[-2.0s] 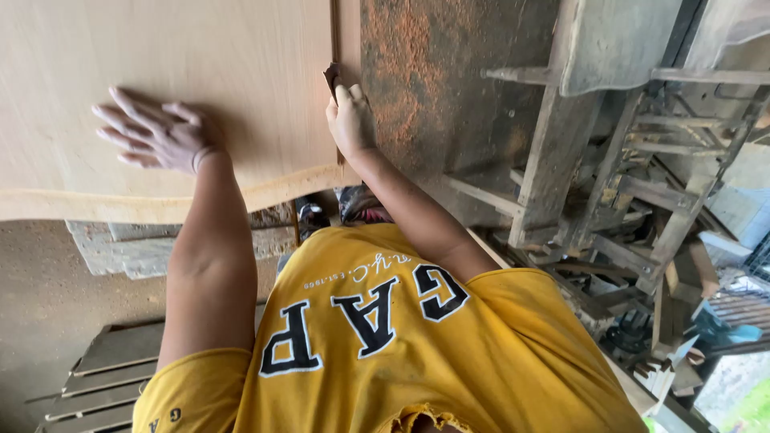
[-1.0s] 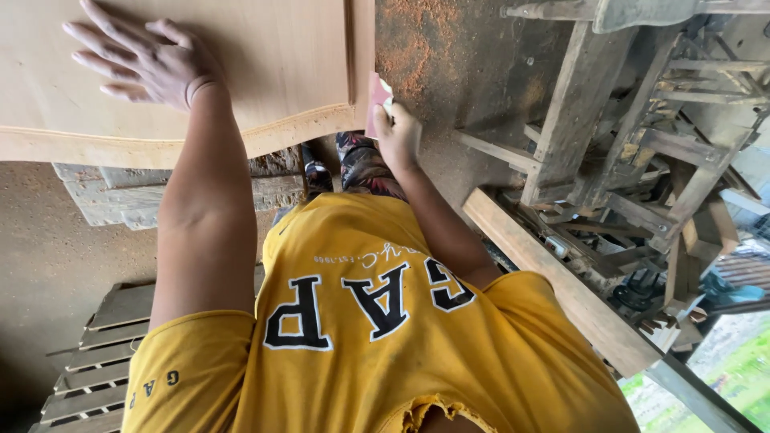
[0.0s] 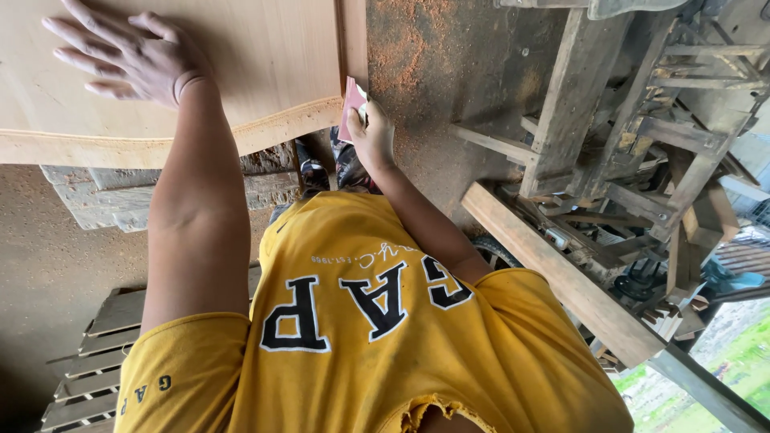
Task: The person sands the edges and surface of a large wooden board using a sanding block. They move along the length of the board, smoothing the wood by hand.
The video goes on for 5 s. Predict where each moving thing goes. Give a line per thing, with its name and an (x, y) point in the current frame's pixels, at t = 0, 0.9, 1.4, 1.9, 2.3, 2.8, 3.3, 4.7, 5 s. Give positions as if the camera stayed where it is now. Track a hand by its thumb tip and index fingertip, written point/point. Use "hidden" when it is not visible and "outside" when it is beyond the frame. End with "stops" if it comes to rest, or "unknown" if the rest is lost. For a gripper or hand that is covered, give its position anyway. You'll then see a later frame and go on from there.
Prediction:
folded reddish-brown sandpaper: (354, 105) outside outside outside outside outside outside outside outside
left hand: (140, 17)/(64, 6) (136, 23)/(59, 13) (138, 27)/(61, 10) (143, 25)/outside (142, 28)/(66, 2) (145, 22)/outside (132, 16)/outside outside outside
right hand: (353, 110)/(360, 120) outside outside (302, 28)/outside outside outside (290, 16)/outside outside outside

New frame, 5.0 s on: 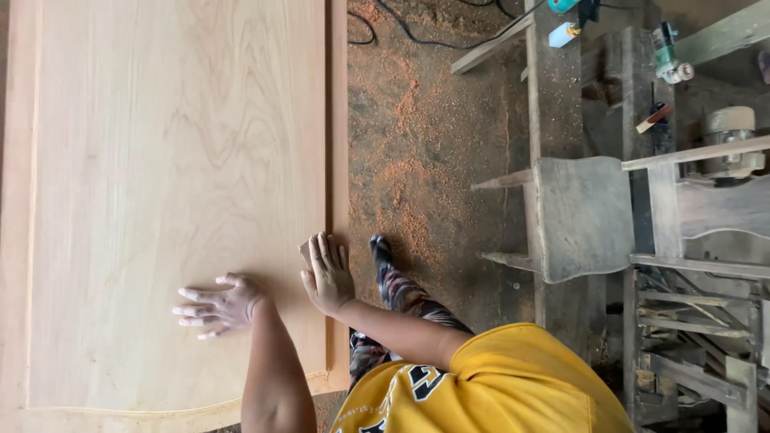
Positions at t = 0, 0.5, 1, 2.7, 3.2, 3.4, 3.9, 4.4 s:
folded reddish-brown sandpaper: (310, 254) (311, 74) hidden hidden (314, 186) (347, 216) (334, 279) (324, 258)
left hand: (219, 281)/(181, 291) (220, 239)/(189, 255) (217, 238)/(185, 255) (218, 242)/(185, 260) (226, 240)/(188, 255) (207, 302)/(169, 318) (182, 334)/(144, 357) (180, 333)/(145, 355)
right hand: (303, 274)/(310, 238) (299, 87)/(316, 62) (306, 14)/outside (311, 30)/(313, 6) (320, 209)/(312, 176) (351, 229)/(356, 197) (334, 287)/(338, 275) (321, 262)/(326, 259)

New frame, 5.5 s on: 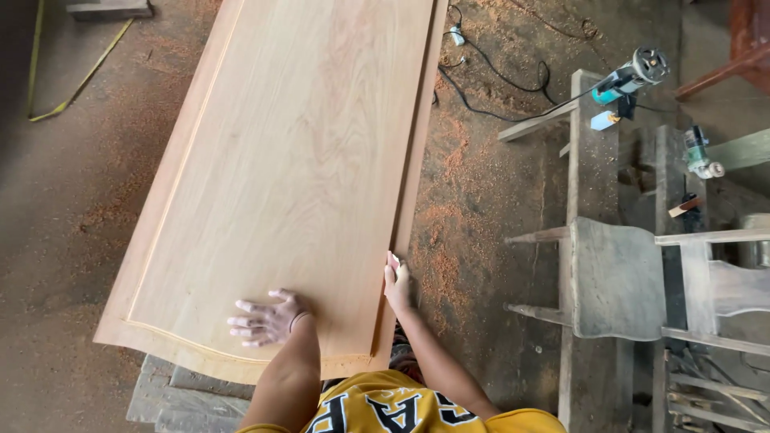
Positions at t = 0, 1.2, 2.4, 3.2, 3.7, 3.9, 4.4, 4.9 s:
folded reddish-brown sandpaper: (392, 262) (378, 306) (376, 310) (389, 322) (389, 317) (382, 322) (395, 328) (389, 259)
left hand: (271, 294)/(236, 304) (288, 298)/(260, 300) (381, 317)/(365, 288) (399, 329)/(384, 310) (386, 320)/(376, 299) (383, 318)/(376, 306) (398, 330)/(394, 319) (301, 270)/(272, 262)
right hand: (388, 265)/(394, 269) (378, 304)/(379, 285) (389, 326)/(393, 313) (395, 336)/(401, 319) (396, 329)/(402, 307) (391, 330)/(394, 312) (392, 339)/(393, 330) (387, 266)/(391, 265)

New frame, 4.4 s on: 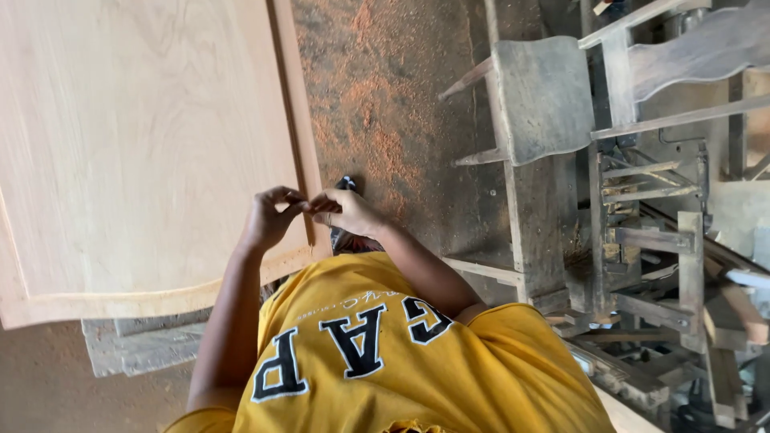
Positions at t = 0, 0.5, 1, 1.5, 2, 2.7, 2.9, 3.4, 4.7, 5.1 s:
folded reddish-brown sandpaper: (307, 204) (291, 141) (289, 141) (294, 151) (302, 156) (303, 154) (302, 148) (277, 60) (276, 105) (279, 95)
left hand: (311, 205)/(305, 196) (194, 182)/(154, 182) (199, 185)/(160, 185) (202, 186)/(162, 186) (200, 185)/(159, 185) (202, 186)/(161, 186) (202, 187)/(161, 186) (198, 189)/(160, 190) (201, 181)/(161, 180) (201, 182)/(162, 182)
right hand: (305, 215)/(306, 206) (291, 149)/(297, 147) (288, 150)/(296, 151) (286, 154)/(299, 145) (298, 159)/(307, 156) (299, 150)/(305, 154) (300, 152)/(307, 152) (281, 70)/(286, 79) (275, 107)/(281, 125) (275, 100)/(283, 113)

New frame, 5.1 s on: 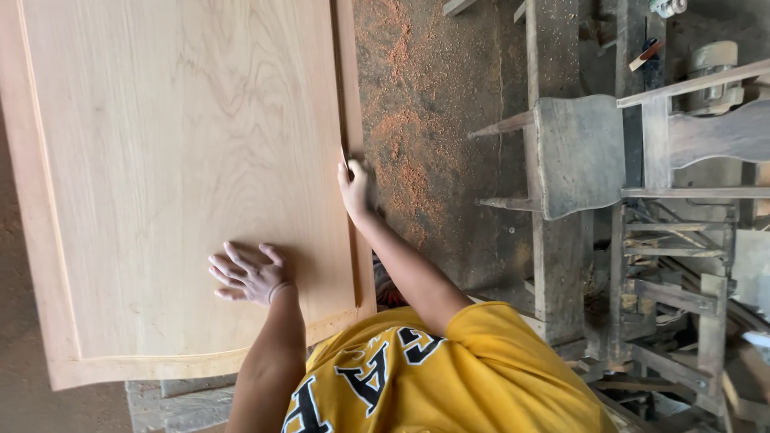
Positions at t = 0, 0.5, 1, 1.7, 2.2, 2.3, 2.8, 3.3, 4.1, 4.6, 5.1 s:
folded reddish-brown sandpaper: (345, 162) (348, 201) (351, 202) (348, 215) (352, 241) (349, 233) (346, 217) (346, 198) (335, 224) (338, 225) (346, 222)
right hand: (342, 167)/(347, 179) (345, 200)/(345, 202) (346, 227)/(346, 217) (348, 233)/(347, 215) (352, 253)/(350, 239) (351, 245)/(351, 231) (348, 231)/(346, 218) (348, 215)/(348, 200) (336, 232)/(336, 213) (337, 238)/(339, 219) (345, 235)/(347, 215)

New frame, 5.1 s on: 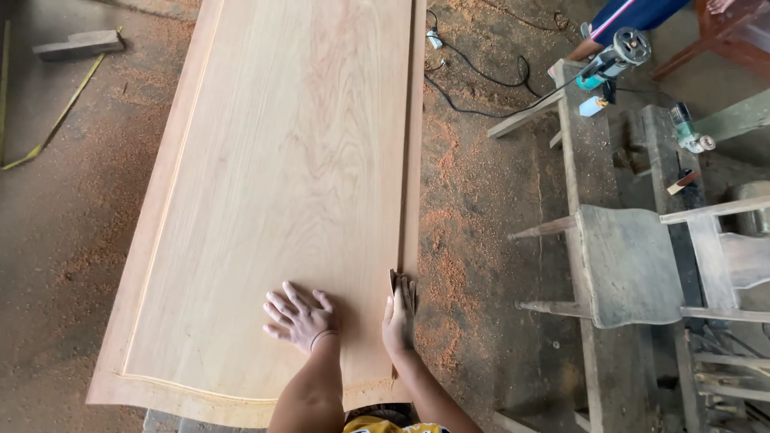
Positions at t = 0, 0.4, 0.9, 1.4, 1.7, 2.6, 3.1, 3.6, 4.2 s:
folded reddish-brown sandpaper: (395, 281) (392, 278) (392, 286) (388, 298) (397, 295) (401, 291) (401, 281) (400, 271) (401, 233)
right hand: (392, 294)/(396, 275) (382, 291)/(396, 271) (392, 300)/(400, 277) (378, 299)/(397, 293) (384, 295)/(393, 283) (399, 285)/(403, 287) (398, 278)/(401, 279) (396, 272)/(398, 271) (402, 232)/(401, 242)

